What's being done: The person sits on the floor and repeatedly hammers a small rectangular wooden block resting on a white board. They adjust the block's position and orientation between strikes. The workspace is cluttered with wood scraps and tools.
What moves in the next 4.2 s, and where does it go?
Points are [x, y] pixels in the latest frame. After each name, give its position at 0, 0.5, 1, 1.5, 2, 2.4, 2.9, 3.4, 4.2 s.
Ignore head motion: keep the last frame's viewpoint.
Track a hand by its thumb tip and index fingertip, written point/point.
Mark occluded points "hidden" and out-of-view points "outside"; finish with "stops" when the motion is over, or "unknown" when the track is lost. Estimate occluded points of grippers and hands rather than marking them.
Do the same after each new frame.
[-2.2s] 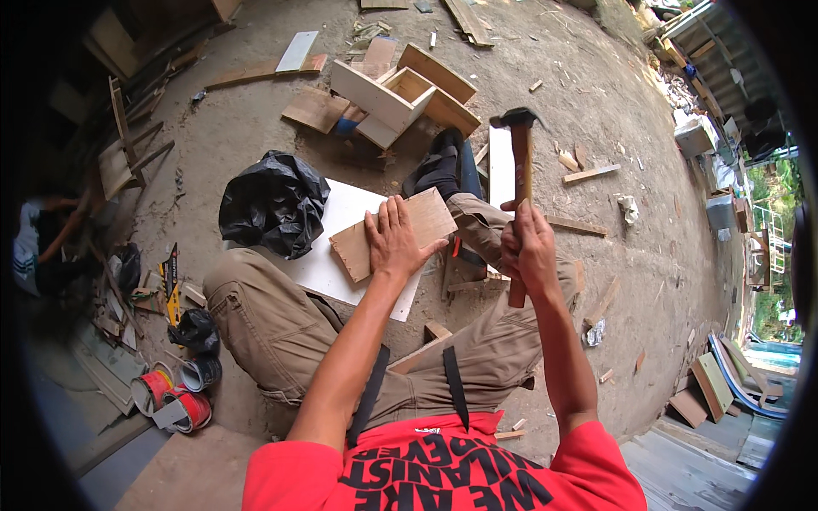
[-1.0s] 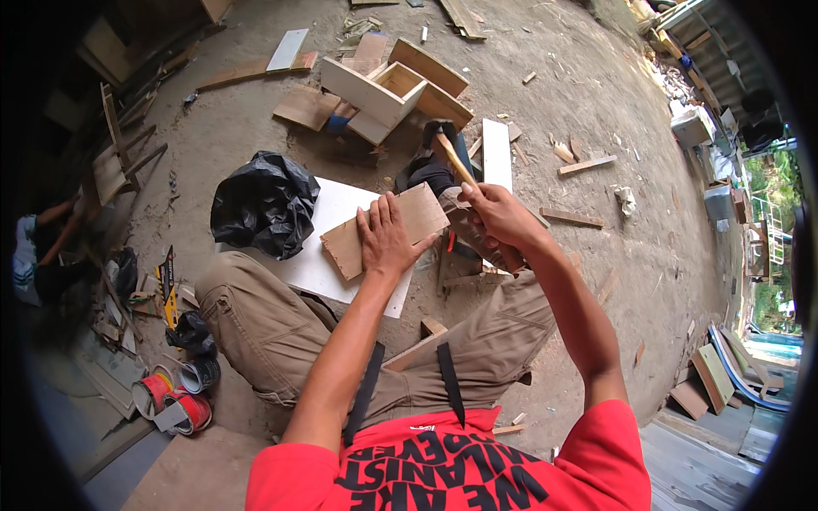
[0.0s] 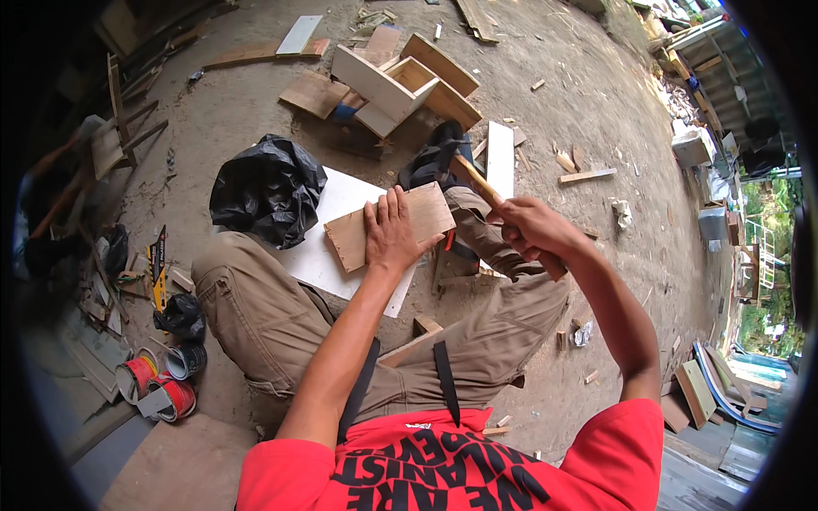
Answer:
claw hammer with wooden handle: [484, 189] [485, 193] [474, 187] [493, 152] [514, 125] [530, 177] [498, 216] [459, 232] [463, 259]
small rectangular plywood block: [390, 226] [391, 227] [389, 227] [391, 227] [391, 228] [391, 227] [411, 178] [386, 184] [367, 158]
left hand: [442, 237]/[396, 187] [442, 238]/[397, 187] [441, 239]/[397, 186] [444, 241]/[399, 188] [442, 242]/[398, 189] [440, 239]/[396, 188] [417, 203]/[386, 164] [380, 250]/[380, 170] [313, 211]/[363, 148]
right hand: [497, 200]/[492, 223] [483, 189]/[487, 211] [480, 200]/[482, 220] [499, 190]/[491, 201] [516, 170]/[496, 181] [535, 213]/[523, 226] [498, 247]/[488, 250] [468, 261]/[446, 254] [514, 282]/[458, 284]

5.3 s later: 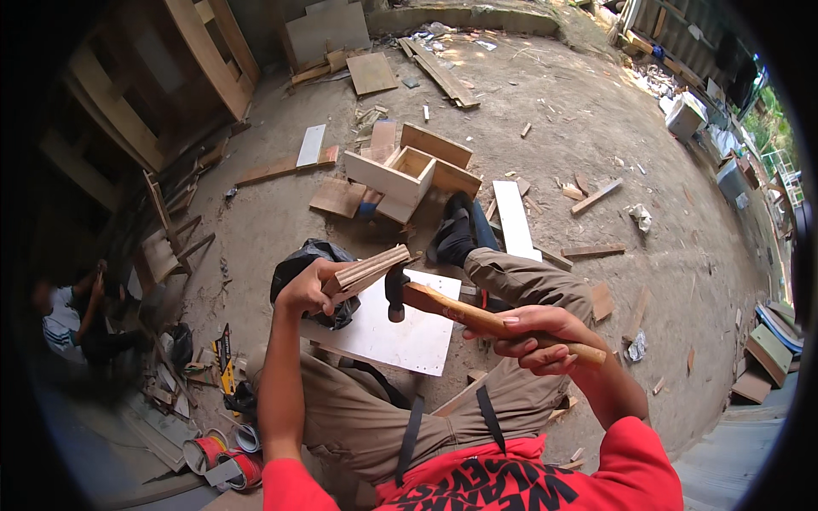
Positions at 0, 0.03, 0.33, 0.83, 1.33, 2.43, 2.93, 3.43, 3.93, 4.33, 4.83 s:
claw hammer with wooden handle: [465, 316] [463, 314] [462, 300] [477, 256] [488, 271] [467, 310] [453, 315] [443, 310] [441, 303] [443, 282] [463, 275]
small rectangular plywood block: [368, 275] [366, 273] [377, 242] [460, 203] [442, 216] [407, 254] [398, 247] [395, 245] [399, 236] [401, 231] [396, 282]
left hand: [327, 315]/[366, 269] [327, 312]/[365, 267] [357, 264]/[348, 251] [381, 243]/[365, 259] [428, 245]/[411, 217] [398, 263]/[378, 252] [389, 255]/[364, 256] [386, 251]/[359, 256] [389, 241]/[365, 248] [398, 222]/[386, 242] [386, 260]/[381, 279]
right hand: [507, 323]/[466, 336] [506, 324]/[465, 334] [505, 331]/[463, 326] [508, 291]/[483, 304] [523, 306]/[504, 314] [492, 351]/[482, 348] [467, 343]/[457, 347] [455, 338]/[445, 343] [452, 326]/[441, 330] [440, 312]/[435, 313] [471, 322]/[474, 299]

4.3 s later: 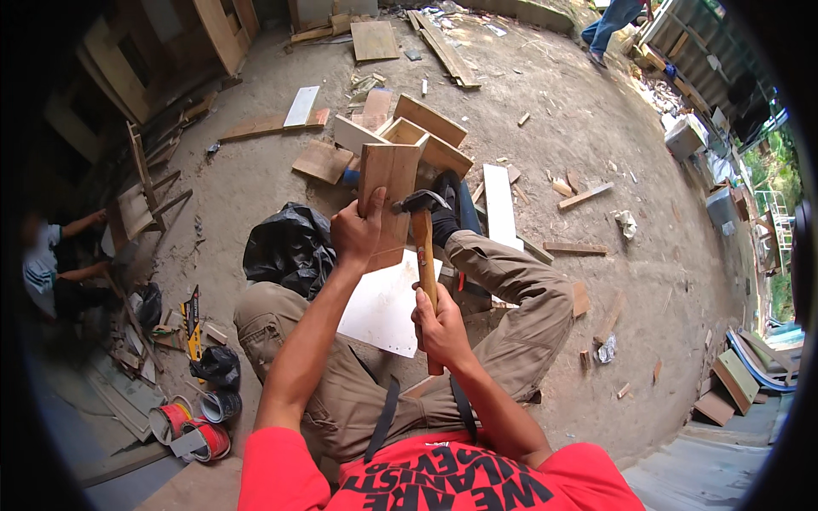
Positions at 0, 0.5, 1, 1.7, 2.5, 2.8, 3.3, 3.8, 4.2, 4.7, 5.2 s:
claw hammer with wooden handle: [426, 262] [447, 257] [416, 287] [388, 283] [414, 271] [414, 271] [416, 270] [445, 261] [460, 256] [454, 257] [441, 253]
small rectangular plywood block: [387, 204] [374, 256] [358, 284] [358, 284] [358, 284] [358, 284] [358, 284] [361, 282] [394, 269] [392, 251] [386, 234]
left hand: [386, 195]/[369, 214] [367, 232]/[359, 251] [362, 266]/[361, 263] [319, 260]/[321, 268] [307, 259]/[302, 253] [303, 257]/[297, 257] [280, 249]/[274, 246] [386, 287]/[342, 252] [378, 256]/[400, 258] [385, 250]/[389, 233] [382, 246]/[373, 240]
right hand: [420, 294]/[414, 293] [451, 307]/[456, 283] [439, 323]/[439, 299] [403, 316]/[407, 293] [421, 308]/[430, 288] [419, 308]/[430, 290] [418, 305]/[428, 291] [431, 291]/[440, 283] [446, 283]/[452, 277] [445, 288]/[450, 276] [441, 294]/[448, 275]

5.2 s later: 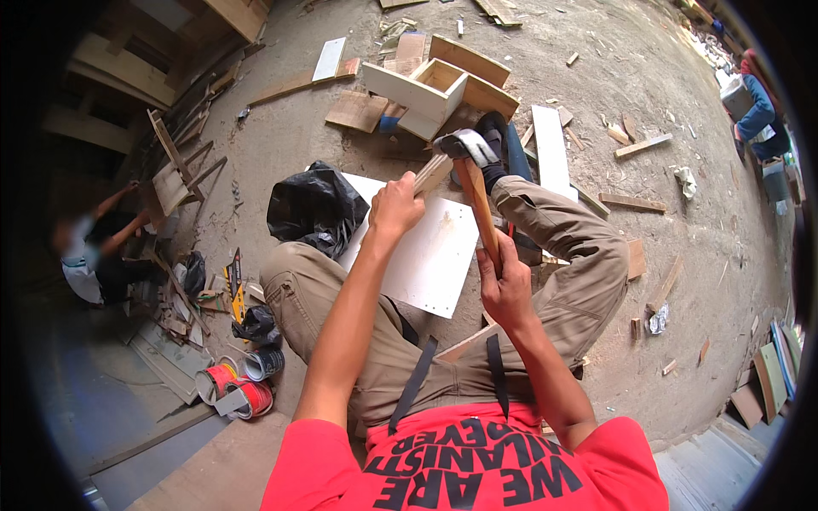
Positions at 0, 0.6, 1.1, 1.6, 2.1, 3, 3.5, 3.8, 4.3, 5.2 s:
claw hammer with wooden handle: [481, 204] [491, 172] [517, 167] [528, 201] [517, 226] [488, 207] [490, 207] [524, 148] [515, 149] [490, 213]
small rectangular plywood block: [421, 183] [424, 176] [426, 175] [424, 208] [434, 213] [439, 214] stops
left hand: [419, 196]/[409, 189] [418, 194]/[414, 188] [420, 193]/[413, 188] [433, 208]/[428, 192] [469, 229]/[430, 180] [480, 228]/[432, 179] [483, 230]/[436, 182] unknown
right hand: [480, 252]/[489, 229] [486, 233]/[492, 214] [500, 227]/[502, 218] [519, 244]/[519, 242] [509, 266]/[516, 254] [494, 246]/[497, 228] [495, 242]/[499, 228] [505, 213]/[510, 198] [510, 213]/[514, 206] [505, 250]/[509, 243]

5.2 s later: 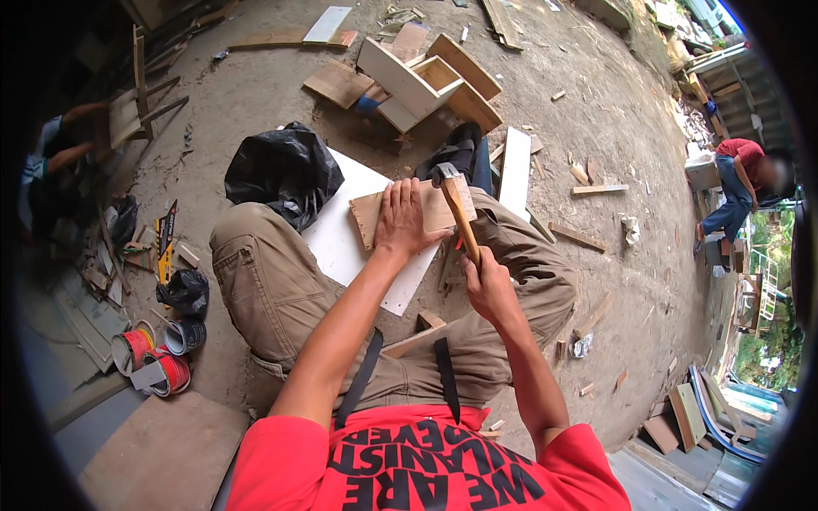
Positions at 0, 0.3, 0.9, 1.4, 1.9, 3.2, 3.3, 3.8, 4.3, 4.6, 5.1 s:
claw hammer with wooden handle: [461, 220] [484, 163] [504, 174] [506, 163] [528, 168] [539, 155] [479, 198] [539, 236] [468, 227] [464, 281] [463, 304]
small rectangular plywood block: [413, 212] [410, 211] [415, 213] [414, 211] [413, 210] [418, 207] [420, 207] [421, 193] [392, 162] [418, 194] [398, 227]
left hand: [449, 234]/[413, 175] [447, 235]/[412, 177] [451, 239]/[416, 179] [453, 238]/[414, 176] [454, 237]/[415, 174] [458, 233]/[420, 171] [460, 236]/[424, 173] [462, 211]/[410, 161] [360, 166]/[399, 147] [375, 238]/[410, 180] [345, 268]/[392, 207]
right hand: [469, 258]/[473, 252] [477, 226]/[484, 209] [485, 240]/[487, 231] [492, 235]/[492, 231] [513, 233]/[509, 239] [504, 221]/[499, 225] [478, 248]/[481, 254] [515, 284]/[510, 280] [464, 281]/[463, 261] [496, 314]/[466, 300] [512, 321]/[470, 328]

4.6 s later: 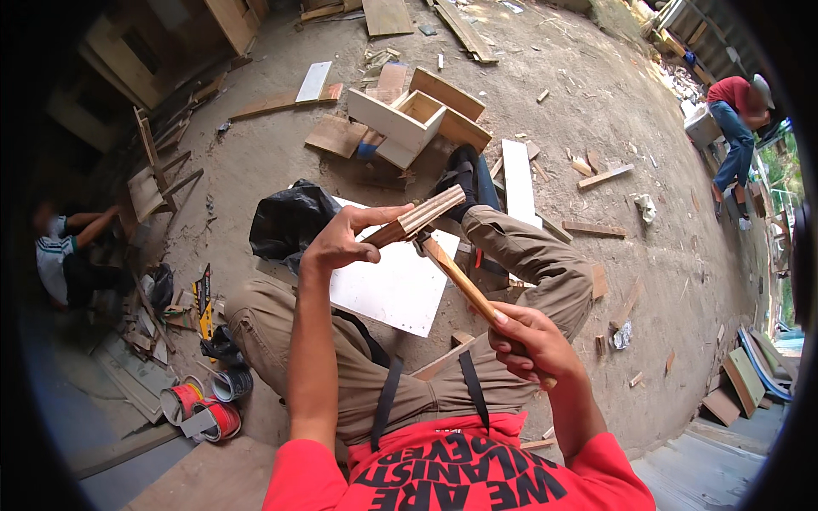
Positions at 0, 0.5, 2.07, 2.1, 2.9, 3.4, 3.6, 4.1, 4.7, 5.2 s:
claw hammer with wooden handle: [467, 289] [470, 310] [465, 296] [465, 295] [456, 268] [451, 272] [456, 273] [459, 263] [451, 264] [450, 267]
small rectangular plywood block: [410, 220] [397, 251] [398, 241] [398, 238] [412, 187] [405, 194] [404, 201] [410, 193] [417, 181] [421, 185]
left hand: [376, 263]/[405, 210] [353, 291]/[393, 236] [355, 283]/[394, 222] [356, 281]/[394, 222] [381, 198]/[364, 192] [378, 204]/[346, 200] [385, 210]/[350, 203] [393, 207]/[363, 213] [398, 193]/[367, 200] [403, 195]/[370, 204]
right hand: [500, 313]/[474, 307] [518, 317]/[481, 331] [508, 298]/[470, 314] [507, 297]/[470, 313] [494, 309]/[462, 302] [488, 314]/[466, 315] [490, 308]/[468, 312] [483, 296]/[470, 297] [461, 302]/[451, 299] [453, 304]/[445, 300]

